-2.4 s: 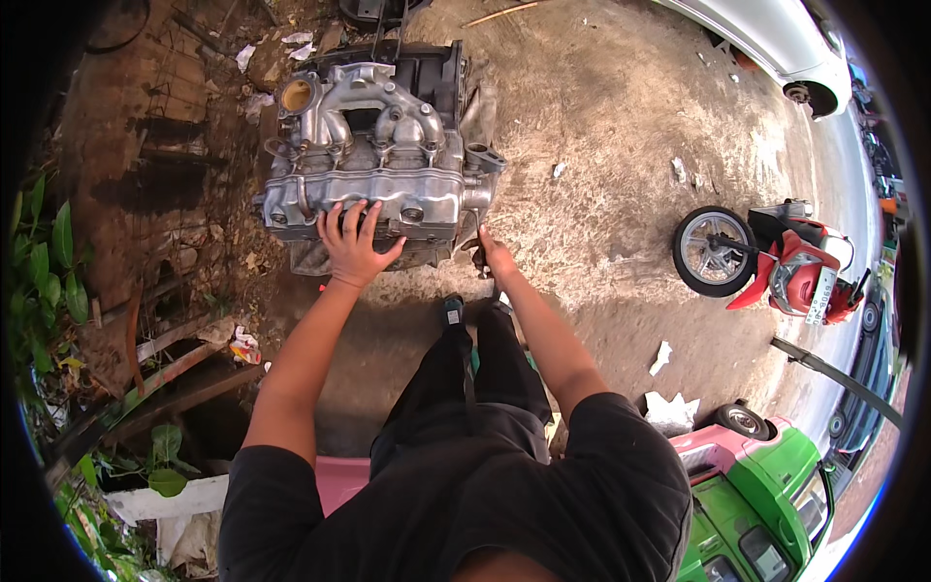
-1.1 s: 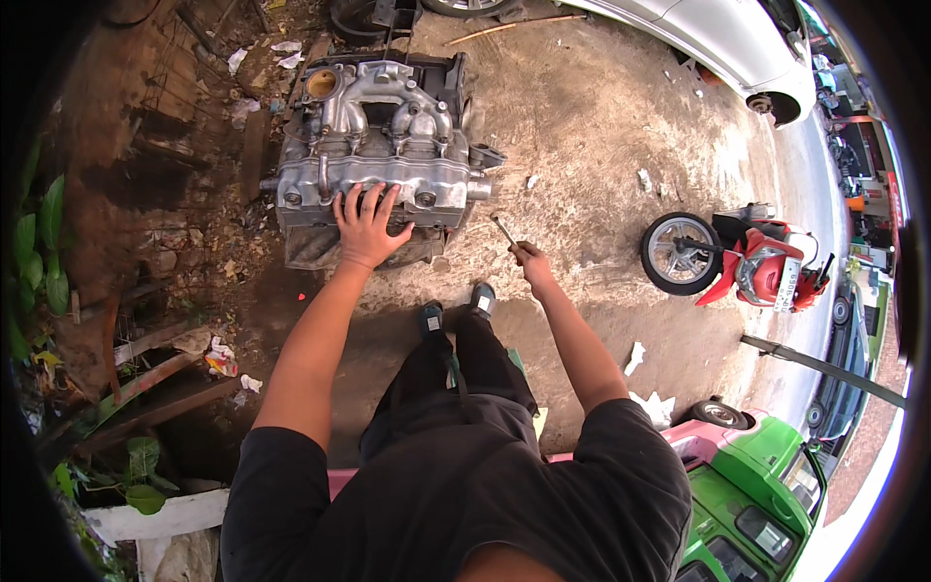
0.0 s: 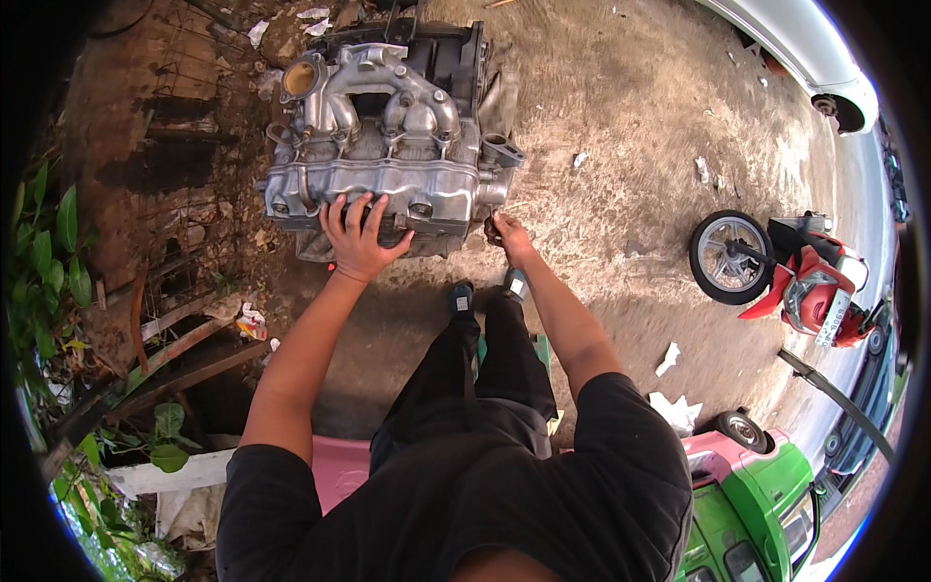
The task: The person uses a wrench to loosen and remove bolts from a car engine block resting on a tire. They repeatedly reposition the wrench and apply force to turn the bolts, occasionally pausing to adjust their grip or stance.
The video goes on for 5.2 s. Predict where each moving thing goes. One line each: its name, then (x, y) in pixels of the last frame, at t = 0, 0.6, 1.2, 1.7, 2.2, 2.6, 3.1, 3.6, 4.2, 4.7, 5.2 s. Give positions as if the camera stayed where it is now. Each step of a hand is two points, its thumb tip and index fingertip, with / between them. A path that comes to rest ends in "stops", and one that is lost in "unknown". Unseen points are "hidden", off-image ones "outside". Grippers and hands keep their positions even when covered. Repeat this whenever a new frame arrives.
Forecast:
silver combination wrench: (492, 224) (495, 245) (520, 251) (522, 213) (501, 222) (509, 219) (503, 214) (500, 222) (517, 223) (598, 179) (544, 132)
left hand: (408, 230)/(383, 197) (412, 225)/(390, 190) (417, 221)/(400, 185) (411, 223)/(391, 189) (409, 229)/(389, 196) (409, 230)/(388, 197) (411, 227)/(389, 194) (419, 229)/(393, 191) (424, 229)/(401, 193) (412, 225)/(391, 183) (464, 245)/(416, 227)
right hand: (493, 209)/(491, 227) (499, 250)/(486, 253) (526, 256)/(515, 258) (523, 214)/(522, 230) (499, 214)/(493, 228) (503, 208)/(504, 227) (499, 203)/(494, 209) (502, 218)/(491, 241) (519, 225)/(513, 242) (607, 192)/(605, 198) (567, 146)/(561, 146)

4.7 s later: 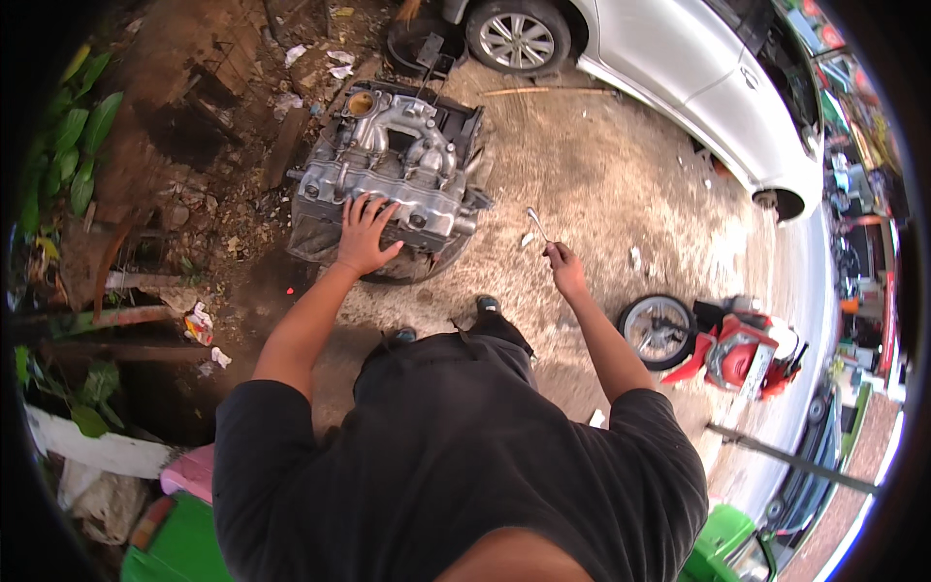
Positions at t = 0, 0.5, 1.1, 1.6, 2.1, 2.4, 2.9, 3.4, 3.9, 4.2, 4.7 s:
silver combination wrench: (543, 233) (510, 191) (435, 326) (454, 443) (437, 453) (443, 463) (440, 459) (434, 452) (446, 422) (474, 356) (528, 204)
left hand: (400, 239)/(394, 202) (441, 255)/(408, 235) (441, 426)/(424, 430) (499, 482)/(489, 487) (491, 477)/(484, 481) (486, 477)/(480, 481) (490, 475)/(484, 479) (492, 474)/(486, 478) (493, 475)/(480, 479) (476, 442)/(461, 442) (477, 332)/(459, 328)
right hand: (549, 242)/(546, 249) (524, 202)/(520, 204) (452, 324)/(455, 323) (467, 442)/(468, 434) (453, 447)/(446, 445) (458, 459)/(448, 452) (451, 450)/(445, 448) (449, 450)/(448, 452) (472, 426)/(466, 423) (500, 371)/(491, 366) (540, 230)/(526, 221)

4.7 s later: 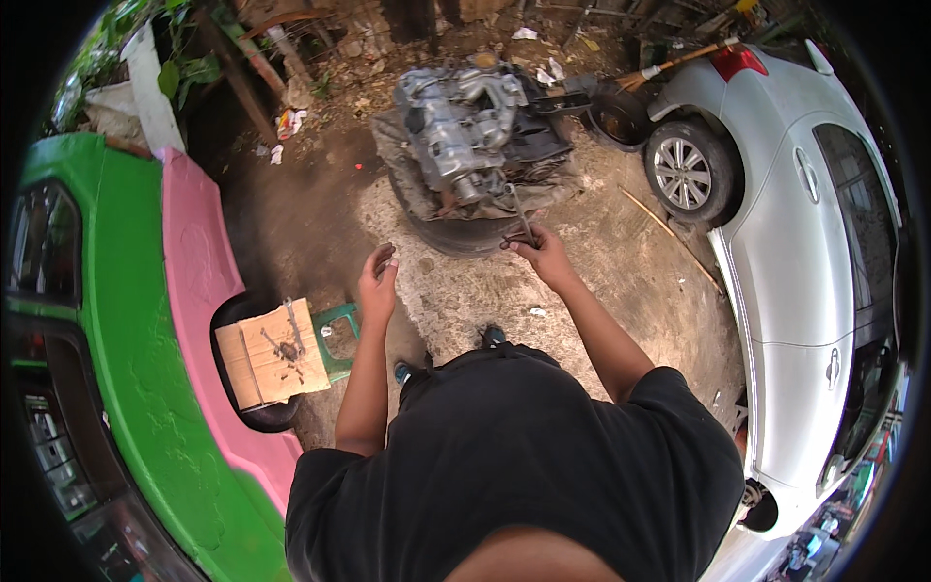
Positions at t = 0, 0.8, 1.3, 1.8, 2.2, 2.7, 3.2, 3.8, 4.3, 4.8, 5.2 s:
silver combination wrench: (522, 218) (604, 203) (541, 170) (382, 273) (313, 347) (308, 364) (307, 373) (298, 361) (336, 290) (568, 202) (596, 179)
left hand: (393, 261)/(388, 247) (501, 195)/(501, 179) (448, 202)/(443, 187) (356, 367)/(344, 362) (322, 400)/(317, 397) (311, 399)/(307, 397) (316, 400)/(312, 399) (315, 405)/(311, 403) (311, 380)/(303, 374) (442, 248)/(435, 232) (509, 186)/(509, 168)
right hand: (511, 244)/(510, 231) (588, 215)/(586, 208) (527, 195)/(529, 192) (394, 298)/(393, 293) (325, 353)/(325, 349) (316, 357)/(313, 354) (312, 363)/(305, 363) (307, 360)/(305, 355) (342, 317)/(343, 309) (554, 228)/(556, 222) (580, 187)/(581, 189)

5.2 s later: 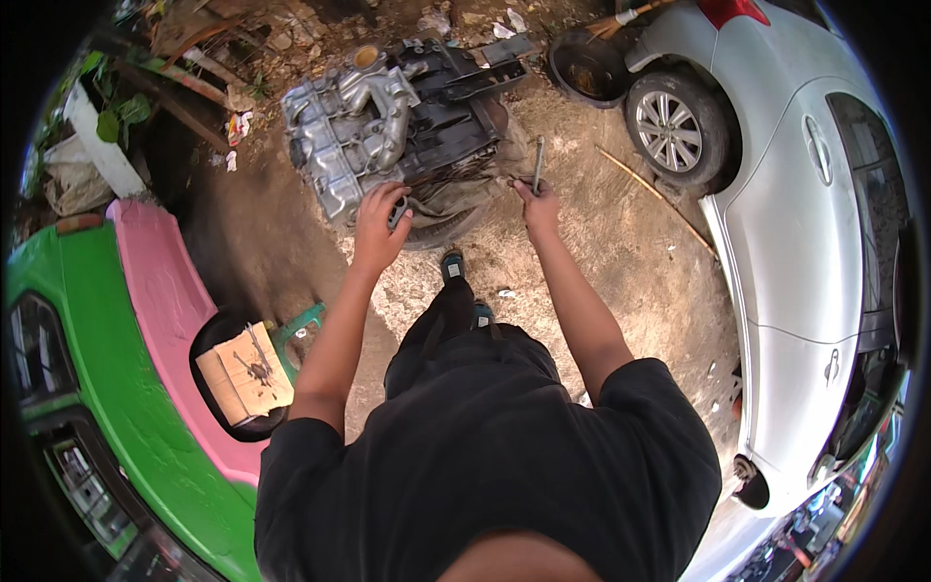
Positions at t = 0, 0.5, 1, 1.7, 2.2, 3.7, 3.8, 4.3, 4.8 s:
silver combination wrench: (538, 169) (518, 161) stops
left hand: (408, 213)/(406, 190) (410, 185)/(381, 146) (427, 177)/(419, 137) (426, 165)/(417, 129) stops
right hand: (516, 183)/(520, 182) (496, 169)/(500, 171) stops

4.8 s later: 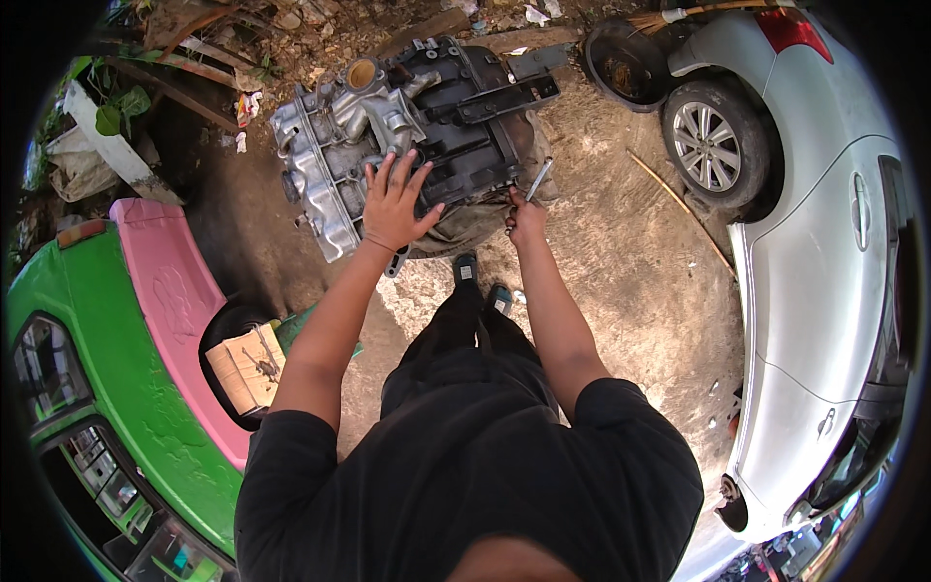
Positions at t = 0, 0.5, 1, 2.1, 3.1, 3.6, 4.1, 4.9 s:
silver combination wrench: (537, 182) (532, 186) (527, 200) (510, 207) (542, 190) (543, 184) (546, 191) (548, 180)
left hand: (439, 203)/(429, 163) (438, 201)/(427, 163) (437, 204)/(423, 159) (387, 228)/(382, 168) (382, 224)/(376, 169) (376, 217)/(369, 166) unknown
right hand: (512, 187)/(513, 191) (513, 187)/(511, 187) (521, 212)/(518, 206) (499, 214)/(496, 209) (543, 194)/(546, 200) (532, 180)/(534, 188) (545, 192)/(543, 196) (551, 193)/(550, 196)

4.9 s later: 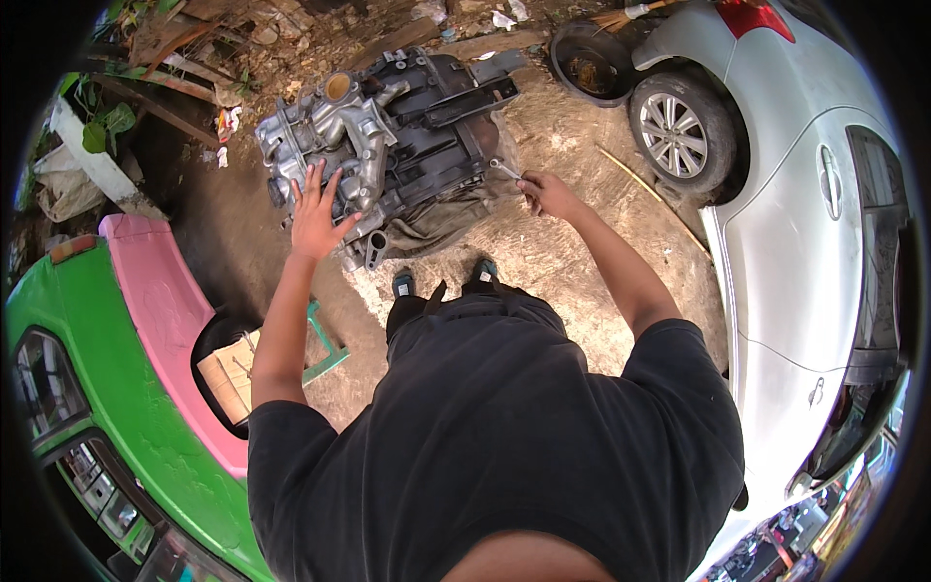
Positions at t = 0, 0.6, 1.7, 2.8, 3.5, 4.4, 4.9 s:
silver combination wrench: (514, 175) (498, 187) (502, 180) (473, 204) (491, 174) (504, 183) (502, 173)
left hand: (357, 213)/(337, 168) (397, 217)/(384, 171) (405, 238)/(410, 204) (406, 232)/(410, 198) (393, 220)/(390, 194) (410, 222)/(371, 182) (411, 222)/(369, 185)
right hand: (516, 186)/(516, 189) (516, 192)/(508, 188) (522, 182)/(519, 180) (469, 209)/(459, 207) (490, 166)/(491, 172) (533, 185)/(520, 180) (533, 173)/(526, 172)

